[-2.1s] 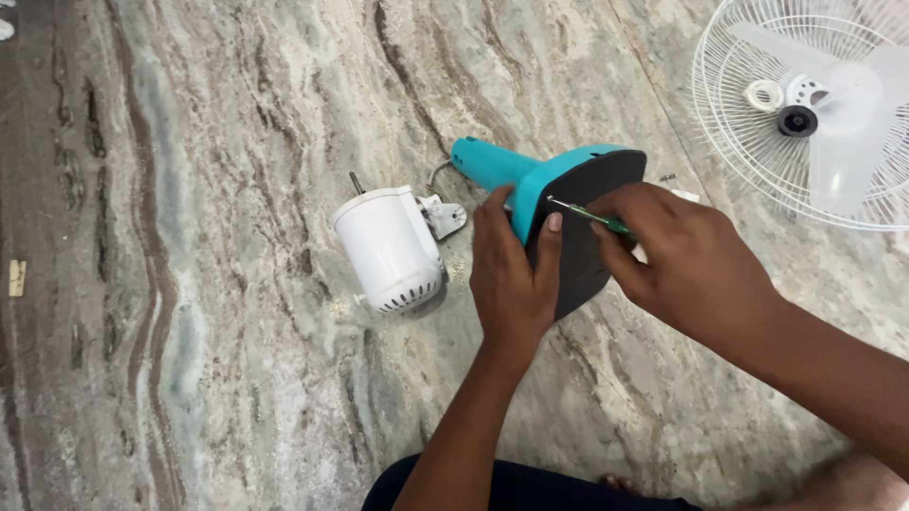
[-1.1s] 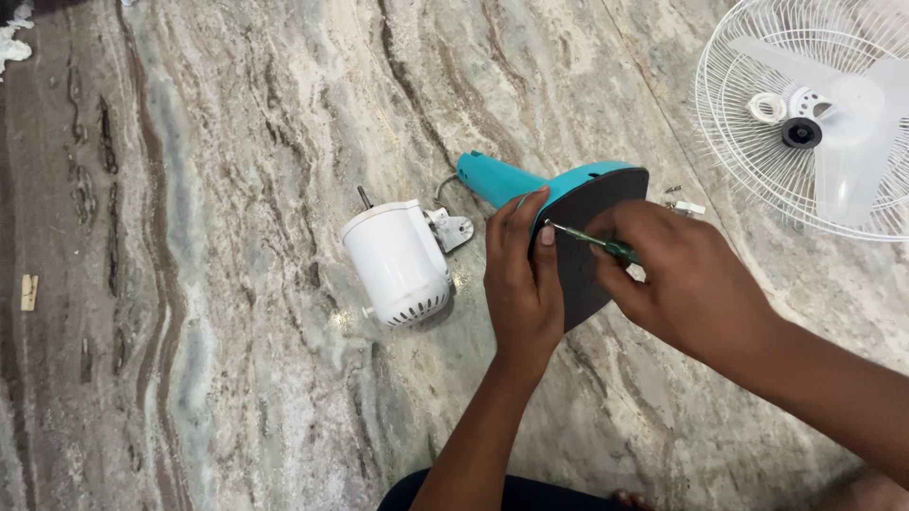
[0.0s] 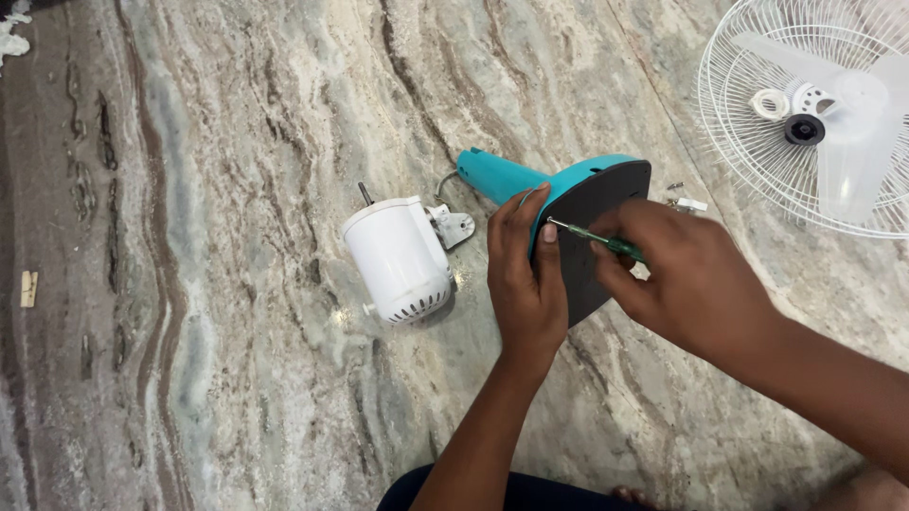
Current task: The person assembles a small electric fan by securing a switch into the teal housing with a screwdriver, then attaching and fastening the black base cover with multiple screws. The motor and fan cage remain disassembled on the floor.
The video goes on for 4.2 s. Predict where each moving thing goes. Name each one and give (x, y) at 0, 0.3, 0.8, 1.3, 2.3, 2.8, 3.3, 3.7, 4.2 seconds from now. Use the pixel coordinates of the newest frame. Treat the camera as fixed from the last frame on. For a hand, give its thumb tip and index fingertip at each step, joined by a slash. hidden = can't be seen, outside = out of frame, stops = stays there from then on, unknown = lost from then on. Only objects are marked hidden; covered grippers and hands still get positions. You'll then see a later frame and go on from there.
green-handled screwdriver: (601, 240) (586, 228) (594, 237) (581, 231) (599, 239) (575, 228) (576, 226) (602, 233) (603, 229)
right hand: (600, 263)/(607, 236) (625, 263)/(605, 225) (589, 247)/(589, 240) (604, 262)/(598, 232) (586, 250)/(583, 236) (616, 255)/(593, 219) (583, 231)/(581, 248) (587, 242)/(589, 230) (595, 244)/(593, 222)

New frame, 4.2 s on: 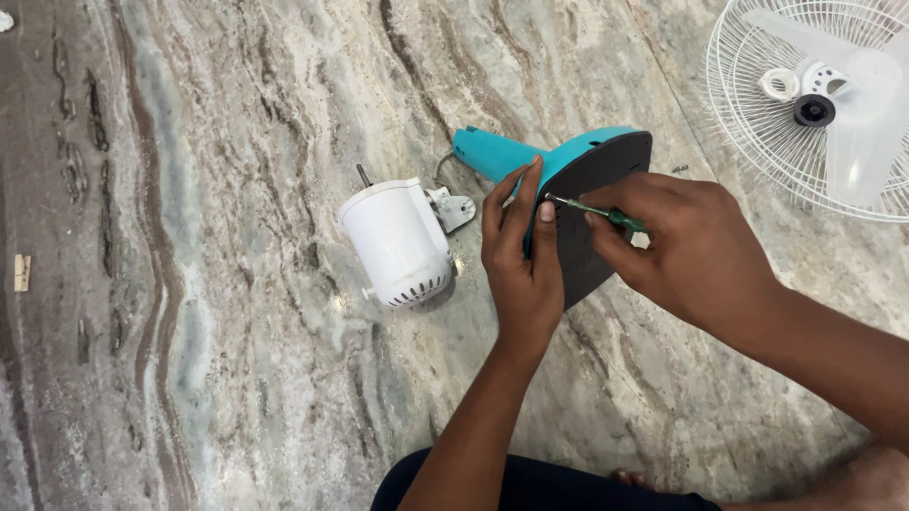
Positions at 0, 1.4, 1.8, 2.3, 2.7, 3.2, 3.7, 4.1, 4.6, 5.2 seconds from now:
teal fan base with black cover: (575, 206) (560, 215) (555, 215) (557, 220) (575, 218) (573, 234) (614, 246) (618, 250) (620, 244) (614, 243)
green-handled screwdriver: (602, 213) (715, 161) (751, 239) (740, 233) (734, 239) (764, 215) (787, 144) (698, 177) (693, 174) (680, 178)
small silver screw: (548, 196) (521, 198) (507, 202) (492, 231) hidden hidden hidden hidden hidden hidden
small silver screw: hidden hidden (709, 230) (710, 230) (712, 230) (713, 229) (692, 159) (626, 177) (635, 172) (636, 171)
left hand: (547, 204)/(541, 161) (522, 204)/(513, 164) (521, 208)/(472, 173) (555, 226)/(475, 185) (587, 192)/(563, 135) (563, 192)/(506, 182) (568, 187)/(527, 182) (594, 197)/(543, 194) (613, 203)/(554, 194) (617, 206)/(559, 198)
right hand: (594, 229)/(592, 206) (715, 168)/(710, 167) (735, 251)/(747, 227) (718, 252)/(730, 232) (718, 244)/(725, 240) (726, 227)/(730, 220) (704, 173)/(750, 186) (640, 198)/(649, 182) (647, 188)/(659, 169) (646, 185)/(658, 172)

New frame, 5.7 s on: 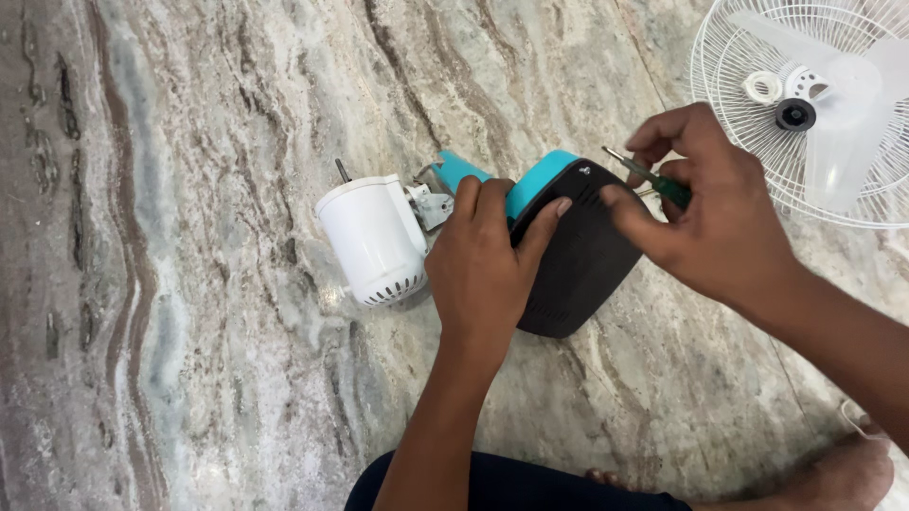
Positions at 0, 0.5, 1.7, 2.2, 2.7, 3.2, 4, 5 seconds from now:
teal fan base with black cover: (564, 241) (548, 232) stops
green-handled screwdriver: (653, 177) (662, 189) (637, 182) (624, 183) (629, 183) stops
right hand: (614, 198)/(634, 154) (643, 203)/(643, 176) (623, 189)/(625, 180) (616, 199)/(635, 192) (621, 198)/(634, 185) (614, 208)/(629, 178) (615, 197)/(626, 188) (622, 204)/(636, 187)

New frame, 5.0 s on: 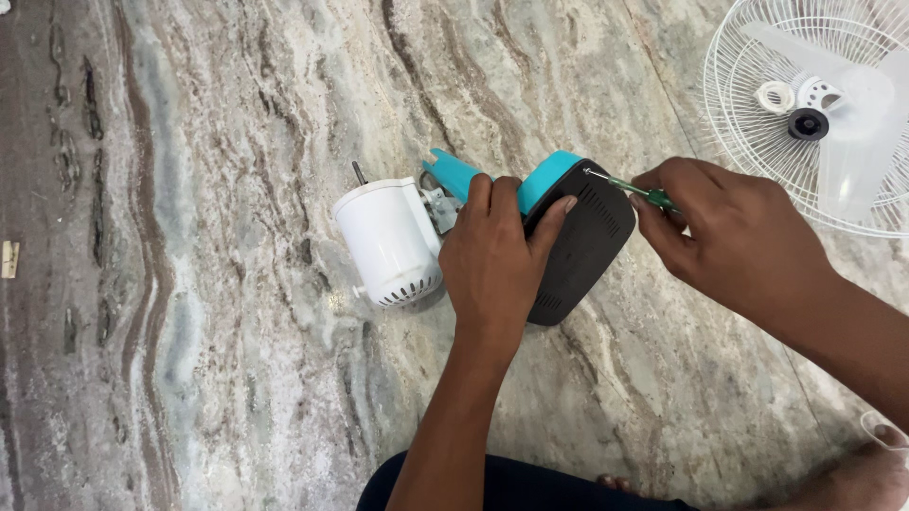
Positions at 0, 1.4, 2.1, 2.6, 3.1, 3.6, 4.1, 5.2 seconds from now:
green-handled screwdriver: (643, 193) (627, 187) (644, 196) (633, 191) (628, 190) (621, 185) (648, 201) (613, 186)
right hand: (636, 210)/(649, 194) (632, 206)/(647, 198) (633, 214)/(647, 197) (634, 215)/(643, 195) (634, 211)/(644, 194) (637, 213)/(641, 195) (634, 216)/(642, 191) (621, 202)/(615, 215)

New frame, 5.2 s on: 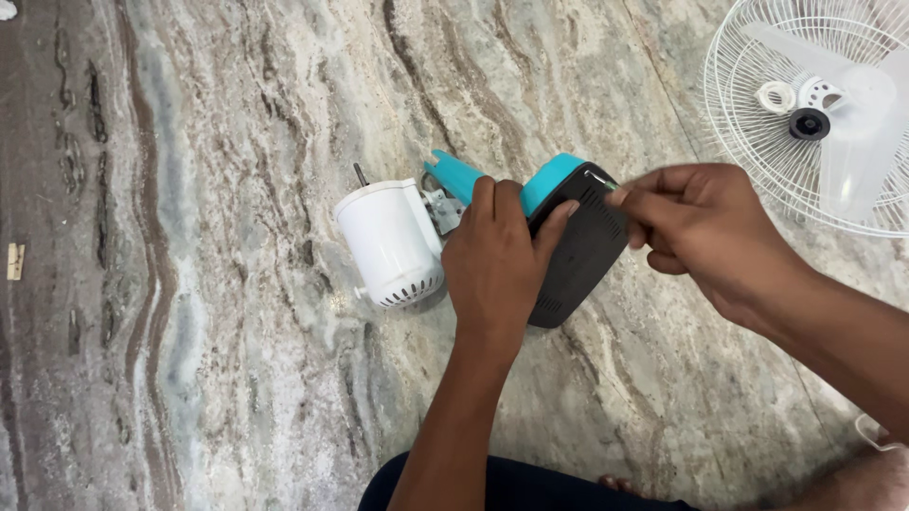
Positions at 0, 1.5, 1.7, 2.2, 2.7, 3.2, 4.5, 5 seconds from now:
teal fan base with black cover: (564, 237) (564, 238) (564, 236) (566, 235) (567, 235) (569, 231) (517, 136) (485, 141)
green-handled screwdriver: (612, 186) (611, 186) (638, 199) (612, 178) (619, 181) (617, 180) (708, 230) (712, 225)
small silver screw: hidden hidden hidden hidden hidden hidden (403, 177) (366, 195)
small silver screw: (588, 173) (587, 173) (584, 171) (586, 170) (589, 169) (586, 166) (467, 21) (397, 33)
left hand: (572, 202)/(517, 212) (573, 203)/(520, 206) (571, 203)/(518, 206) (573, 201)/(519, 206) (578, 202)/(524, 209) (571, 198)/(519, 191) (526, 217)/(539, 209) (485, 218)/(513, 199)
right hand: (620, 201)/(614, 215) (616, 192)/(613, 210) (621, 205)/(627, 188) (645, 192)/(635, 178) (622, 196)/(616, 185) (633, 186)/(620, 181) (693, 243)/(699, 234) (701, 247)/(707, 240)

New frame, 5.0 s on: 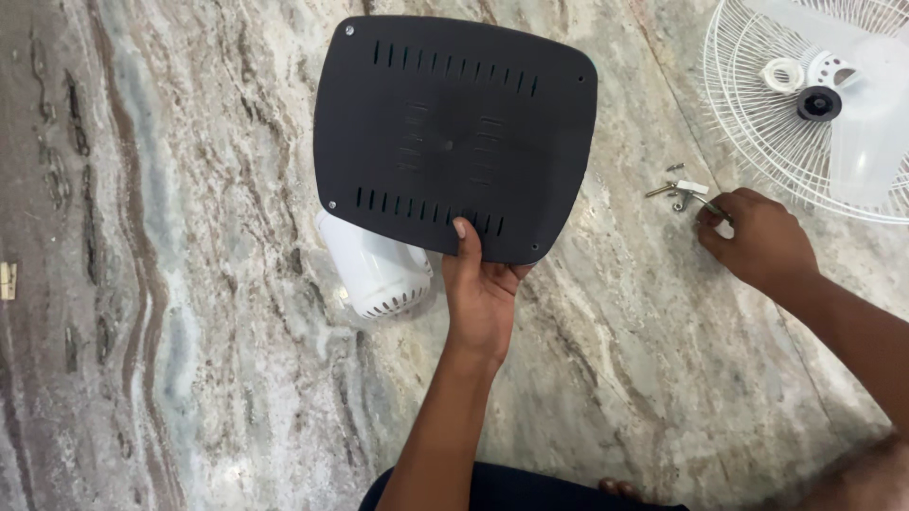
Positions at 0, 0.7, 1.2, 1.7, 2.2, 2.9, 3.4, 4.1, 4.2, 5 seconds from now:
teal fan base with black cover: (454, 139) (458, 149) (475, 151) (483, 143) (492, 140) (485, 135) (483, 133) (488, 136) stops
green-handled screwdriver: (713, 209) (678, 238) (645, 237) (611, 235) (609, 233) (645, 239) (624, 238) stops
small silver screw: (332, 204) (352, 232) (369, 237) (371, 220) (377, 212) (375, 207) (382, 200) (387, 196) stops
small silver screw: (349, 30) (341, 64) (356, 69) (375, 47) (387, 40) (386, 34) hidden hidden hidden hidden
small silver screw: hidden (606, 250) (578, 243) (576, 240) (579, 235) (571, 231) stops
left hand: (456, 223)/(491, 197) (524, 230)/(511, 198) (543, 235)/(526, 203) (550, 232)/(544, 207) (554, 229)/(552, 210) (548, 219)/(545, 201) (543, 218)/(540, 205) stops
right hand: (701, 232)/(708, 224) (619, 262)/(620, 245) (593, 259)/(618, 264) (592, 258)/(596, 231) (593, 253)/(597, 232) (629, 259)/(617, 227) (634, 264)/(617, 232) (633, 256)/(637, 235) stops

